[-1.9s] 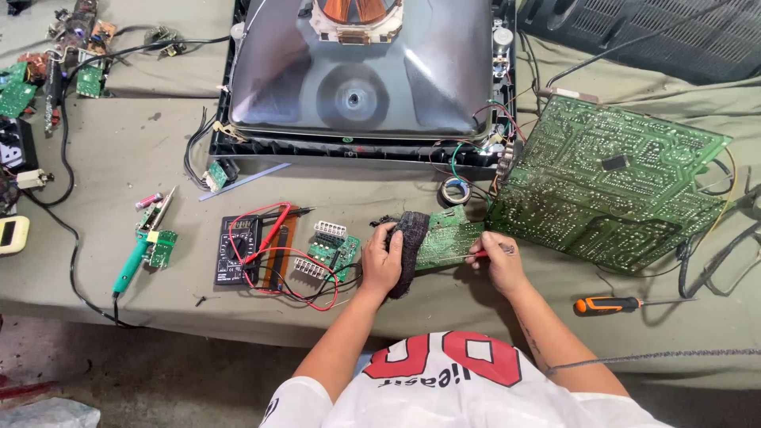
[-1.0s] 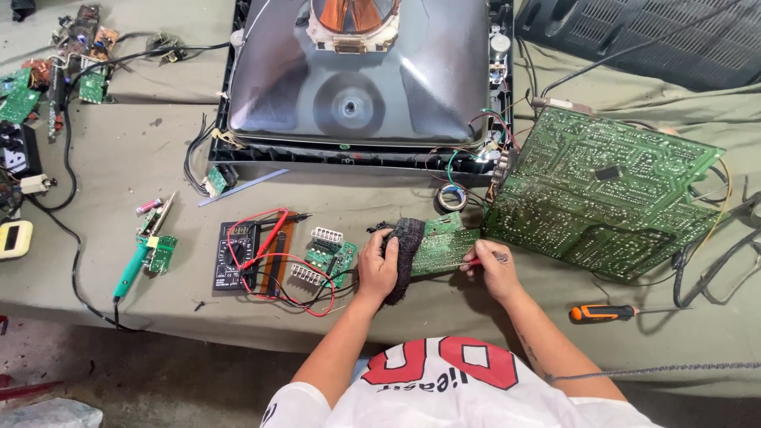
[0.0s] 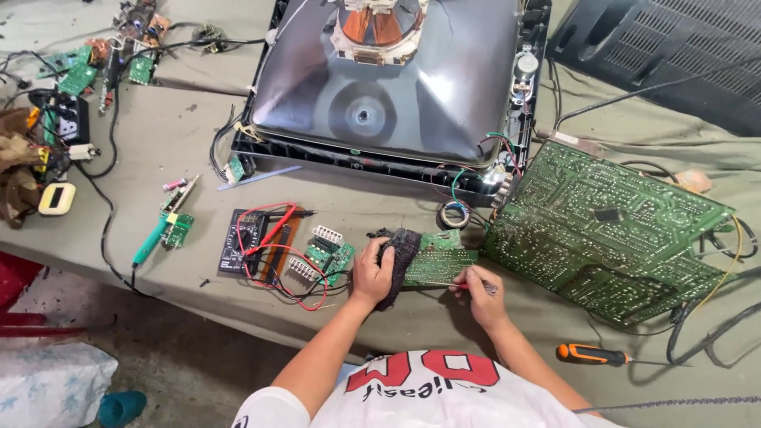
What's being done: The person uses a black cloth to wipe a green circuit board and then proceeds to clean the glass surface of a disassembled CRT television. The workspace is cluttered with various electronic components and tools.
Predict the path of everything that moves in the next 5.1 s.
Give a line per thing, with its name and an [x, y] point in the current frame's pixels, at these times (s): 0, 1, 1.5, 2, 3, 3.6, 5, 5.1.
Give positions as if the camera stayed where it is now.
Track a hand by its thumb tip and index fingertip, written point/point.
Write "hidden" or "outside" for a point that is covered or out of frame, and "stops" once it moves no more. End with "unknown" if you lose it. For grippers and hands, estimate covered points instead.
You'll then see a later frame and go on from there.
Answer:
thin screwdriver with red and clear handle: [461, 287] [462, 281] [463, 280] [463, 281] [460, 282] [447, 294] [448, 306] [457, 299]
right hand: [468, 269]/[455, 281] [467, 263]/[456, 275] [469, 263]/[458, 274] [471, 262]/[458, 273] [464, 262]/[452, 270] [447, 279]/[444, 293] [440, 303]/[428, 299] [449, 295]/[436, 289]

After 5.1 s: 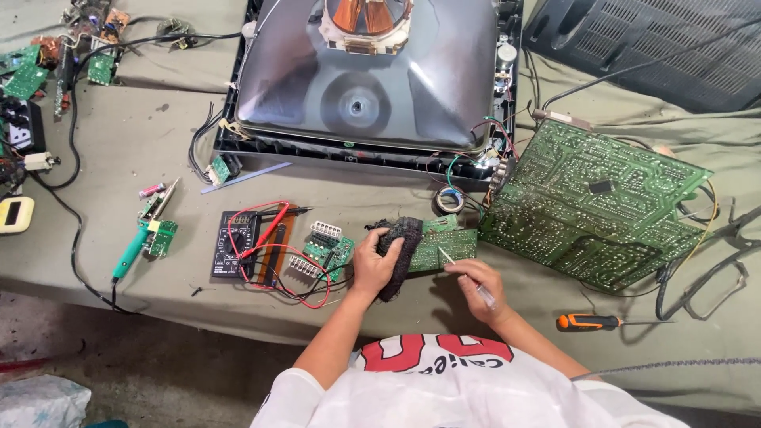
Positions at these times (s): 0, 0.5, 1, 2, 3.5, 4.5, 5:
right hand: [461, 274]/[446, 270] [462, 275]/[445, 279] [462, 277]/[444, 282] [457, 274]/[449, 269] [459, 254]/[457, 264] [467, 247]/[463, 263] [473, 244]/[462, 261]

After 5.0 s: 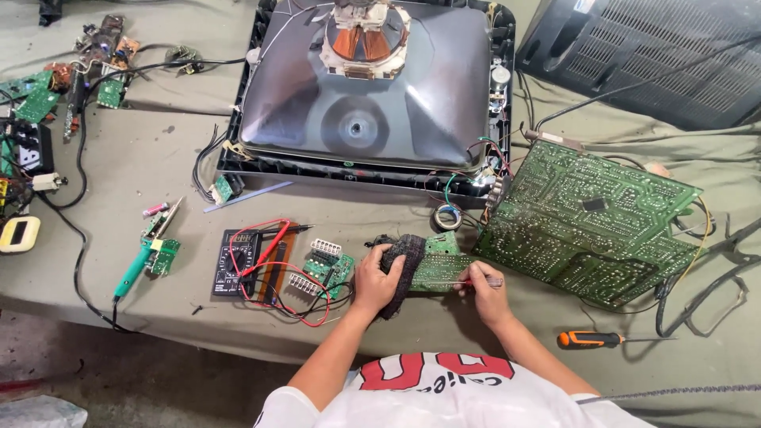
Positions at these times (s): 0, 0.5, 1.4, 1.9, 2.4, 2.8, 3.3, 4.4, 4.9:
right hand: [471, 263]/[461, 280] [470, 266]/[461, 283] [469, 268]/[460, 287] [486, 267]/[476, 282] [475, 268]/[469, 284] stops

